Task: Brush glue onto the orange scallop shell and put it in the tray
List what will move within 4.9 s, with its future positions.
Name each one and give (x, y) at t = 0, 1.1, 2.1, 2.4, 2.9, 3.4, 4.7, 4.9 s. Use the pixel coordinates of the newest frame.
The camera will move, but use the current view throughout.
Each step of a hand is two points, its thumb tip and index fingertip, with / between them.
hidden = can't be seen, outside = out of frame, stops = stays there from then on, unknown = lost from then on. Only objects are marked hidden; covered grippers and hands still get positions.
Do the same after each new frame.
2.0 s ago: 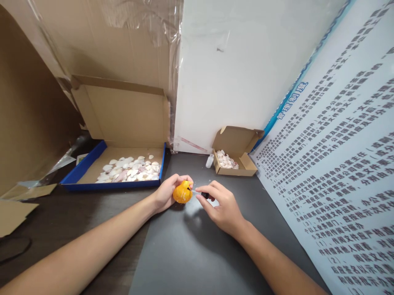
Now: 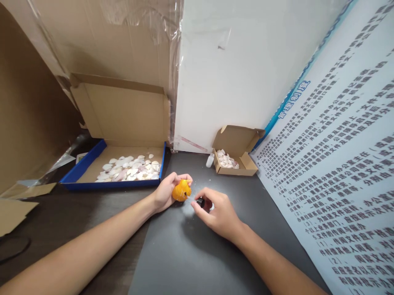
black-capped glue brush: (197, 201) (200, 194) (199, 203) (202, 191) (201, 198) (198, 193) (193, 205) (198, 196)
right hand: (194, 204)/(196, 203) (198, 199)/(194, 195) (193, 207)/(191, 207) (201, 194)/(196, 189) (196, 200)/(192, 197) (200, 202)/(192, 192) (193, 212)/(188, 206) (196, 204)/(193, 195)

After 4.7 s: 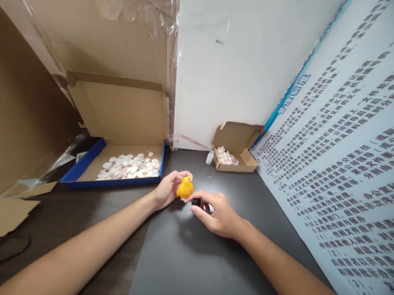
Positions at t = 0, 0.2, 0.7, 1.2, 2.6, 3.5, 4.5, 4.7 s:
black-capped glue brush: (193, 202) (198, 192) (198, 192) (198, 193) (198, 194) (199, 199) (196, 197) (195, 200)
right hand: (193, 208)/(188, 203) (196, 200)/(192, 191) (196, 199)/(193, 191) (196, 201)/(191, 194) (197, 199)/(193, 197) (196, 201)/(194, 203) (193, 205)/(193, 197) (192, 207)/(193, 203)

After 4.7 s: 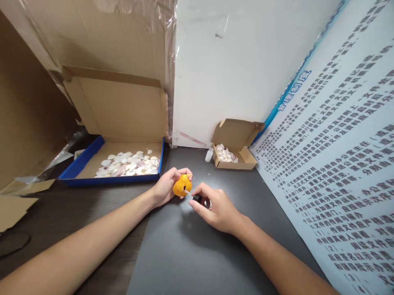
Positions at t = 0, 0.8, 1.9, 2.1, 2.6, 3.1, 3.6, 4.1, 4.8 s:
black-capped glue brush: (194, 197) (194, 195) (195, 195) (196, 187) (197, 187) (195, 196) (195, 195) (198, 190) (192, 200)
right hand: (191, 204)/(192, 200) (192, 204)/(193, 198) (193, 202)/(193, 197) (195, 196)/(194, 190) (196, 194)/(196, 188) (194, 199)/(188, 194) (192, 201)/(186, 194) (194, 197)/(188, 189) (190, 206)/(185, 201)

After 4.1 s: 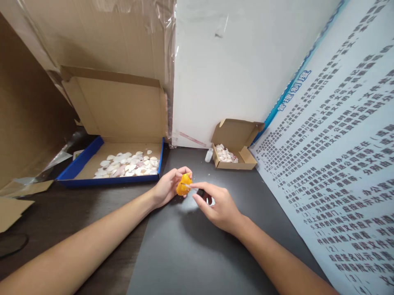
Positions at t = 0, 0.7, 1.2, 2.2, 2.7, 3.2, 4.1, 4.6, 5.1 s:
orange scallop shell: (184, 185) (184, 185) (185, 184) (184, 182) (184, 184) (183, 183) (199, 192) (197, 179) (199, 181)
black-capped glue brush: (198, 191) (191, 200) (198, 190) (193, 197) (191, 200) (196, 192) (211, 175) (218, 169) (228, 162)
left hand: (183, 177)/(189, 177) (183, 178)/(188, 177) (183, 179)/(188, 176) (182, 175)/(188, 176) (183, 176)/(188, 177) (182, 173)/(188, 176) (201, 181)/(197, 184) (198, 168)/(199, 170) (211, 159)/(204, 155)
right hand: (194, 198)/(188, 189) (190, 206)/(184, 201) (194, 196)/(190, 189) (190, 202)/(185, 196) (190, 206)/(183, 200) (194, 197)/(190, 192) (212, 174)/(210, 177) (222, 169)/(216, 171) (229, 163)/(225, 165)

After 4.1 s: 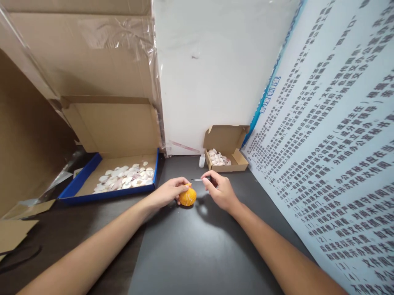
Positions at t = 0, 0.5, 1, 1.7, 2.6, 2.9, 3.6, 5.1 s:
orange scallop shell: (188, 196) (188, 184) (189, 186) (190, 189) stops
black-capped glue brush: (203, 179) (209, 173) (219, 166) (216, 172) (216, 175) (214, 178) stops
small clear glue bottle: (202, 161) (202, 161) (202, 159) (200, 180) (202, 186) (202, 188) (203, 192) (204, 192)
left hand: (193, 186)/(191, 189) (191, 174)/(193, 176) (204, 164)/(198, 161) (203, 185)/(199, 186) (205, 192)/(200, 191) (206, 193)/(199, 193) (206, 195)/(201, 193) (208, 196)/(200, 195)
right hand: (203, 179)/(202, 182) (212, 172)/(207, 176) (218, 166)/(216, 168) (216, 171)/(217, 169) (211, 174)/(212, 178) (209, 176)/(211, 180) (212, 173)/(216, 181) (213, 170)/(208, 169)

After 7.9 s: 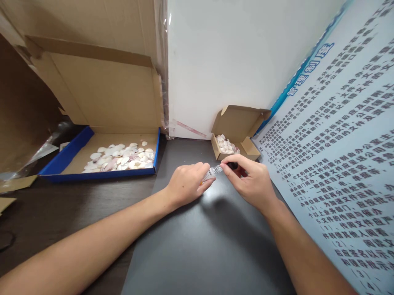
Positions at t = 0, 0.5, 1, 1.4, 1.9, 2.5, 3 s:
right hand: (224, 166)/(223, 168) (223, 166)/(226, 164) (227, 165)/(230, 164) (229, 163)/(229, 163) (229, 162)/(229, 164) (228, 164)/(229, 164) (234, 162)/(234, 164)

